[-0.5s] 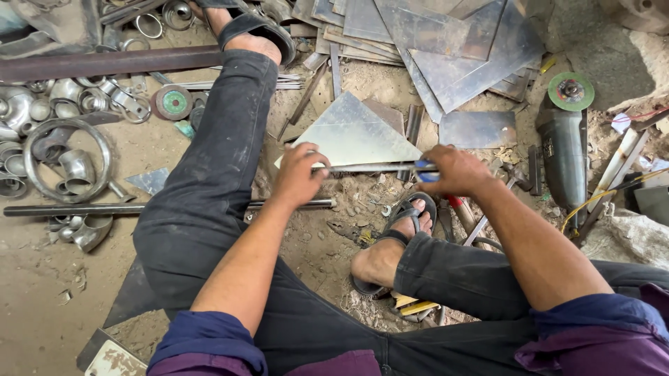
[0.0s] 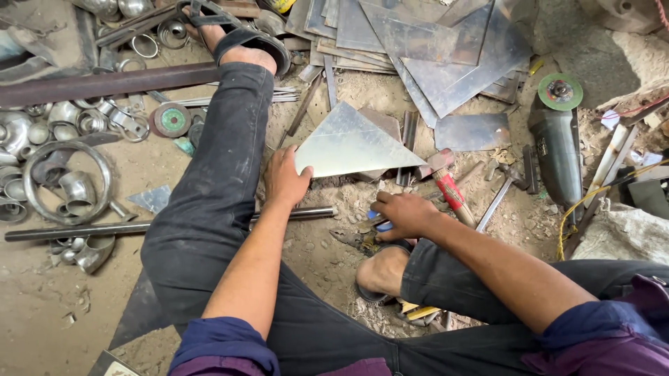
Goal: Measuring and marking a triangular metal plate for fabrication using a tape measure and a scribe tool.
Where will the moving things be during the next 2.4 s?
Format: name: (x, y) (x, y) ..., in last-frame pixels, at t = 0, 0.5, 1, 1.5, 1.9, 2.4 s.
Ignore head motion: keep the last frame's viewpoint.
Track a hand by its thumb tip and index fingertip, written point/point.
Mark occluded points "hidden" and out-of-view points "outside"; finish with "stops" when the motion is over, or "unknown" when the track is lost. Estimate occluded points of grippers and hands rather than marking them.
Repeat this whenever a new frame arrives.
triangular metal plate: (351, 146) (347, 151) (347, 147) (346, 149) (344, 148) (338, 149)
thin metal scribe tool: hidden hidden (425, 160) (430, 159) (431, 145) (421, 156)
left hand: (311, 169)/(295, 143) (315, 186)/(285, 148) (304, 179)/(280, 154) (285, 169)/(280, 168) (284, 172)/(280, 171) (273, 171)/(270, 168)
right hand: (380, 240)/(376, 209) (381, 237)/(373, 207) (411, 167)/(413, 155) (415, 164)/(418, 164) (413, 158)/(415, 156) (409, 164)/(404, 161)

